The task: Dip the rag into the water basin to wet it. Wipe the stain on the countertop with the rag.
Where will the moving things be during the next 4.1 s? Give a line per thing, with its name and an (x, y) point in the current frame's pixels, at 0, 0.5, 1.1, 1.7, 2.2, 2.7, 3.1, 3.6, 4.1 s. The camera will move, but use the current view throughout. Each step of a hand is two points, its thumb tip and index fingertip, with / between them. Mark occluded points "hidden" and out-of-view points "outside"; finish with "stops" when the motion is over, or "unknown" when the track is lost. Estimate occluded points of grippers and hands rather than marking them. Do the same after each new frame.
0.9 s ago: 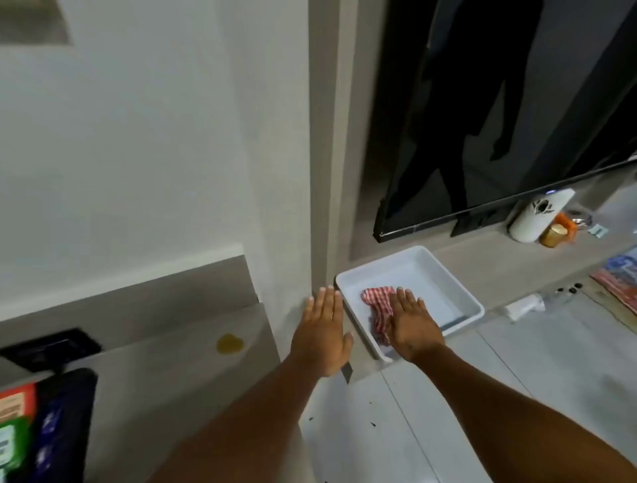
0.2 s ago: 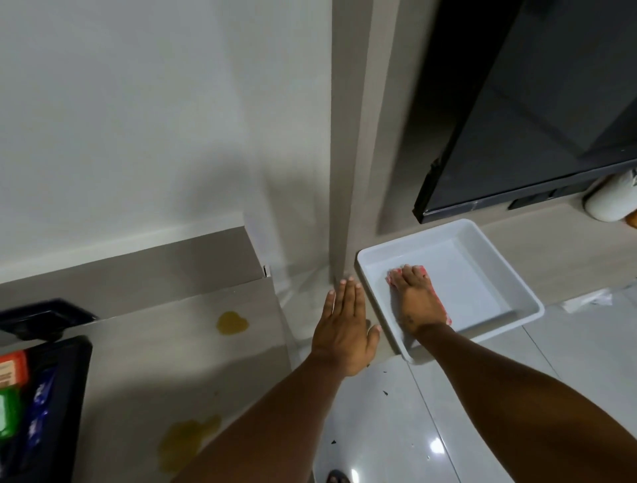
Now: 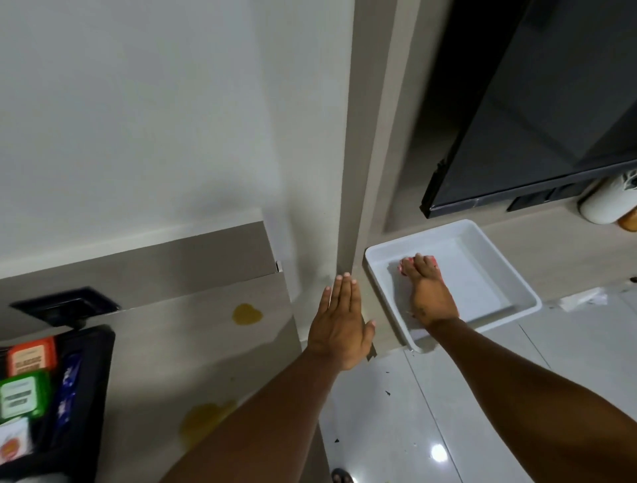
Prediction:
red and white checkered rag: (420, 277) (294, 415) outside (294, 467) (307, 452) (287, 451) (250, 454) (264, 374) (249, 333)
left hand: (373, 318)/(354, 278) (251, 461)/(225, 401) outside outside outside outside outside stops
right hand: (408, 298)/(407, 259) (286, 471)/(277, 399) outside/(259, 445) outside/(279, 450) (300, 458)/(301, 422) (272, 453)/(280, 424) (232, 477)/(247, 426) (256, 383)/(255, 361) (239, 340)/(236, 327)

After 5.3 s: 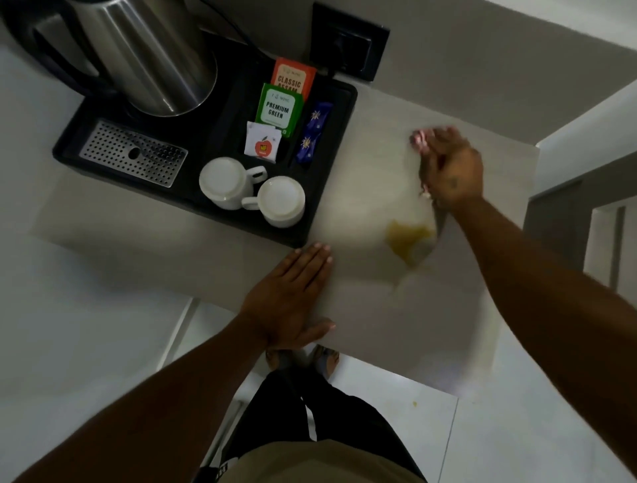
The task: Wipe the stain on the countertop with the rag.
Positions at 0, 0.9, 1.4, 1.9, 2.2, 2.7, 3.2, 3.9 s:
red and white checkered rag: (432, 152) (396, 244) (384, 256) (389, 257) (462, 331) (392, 326) (408, 307) (429, 252)
left hand: (332, 318)/(327, 256) (333, 319)/(324, 257) (330, 317)/(319, 257) (319, 324)/(310, 263) (303, 327)/(301, 266) (302, 341)/(300, 267) (327, 333)/(326, 261) (363, 313)/(351, 246)
right hand: (424, 146)/(417, 142) (397, 262)/(383, 236) (380, 275)/(367, 242) (381, 273)/(373, 242) (448, 353)/(449, 315) (365, 357)/(388, 310) (393, 325)/(402, 293) (428, 281)/(417, 247)

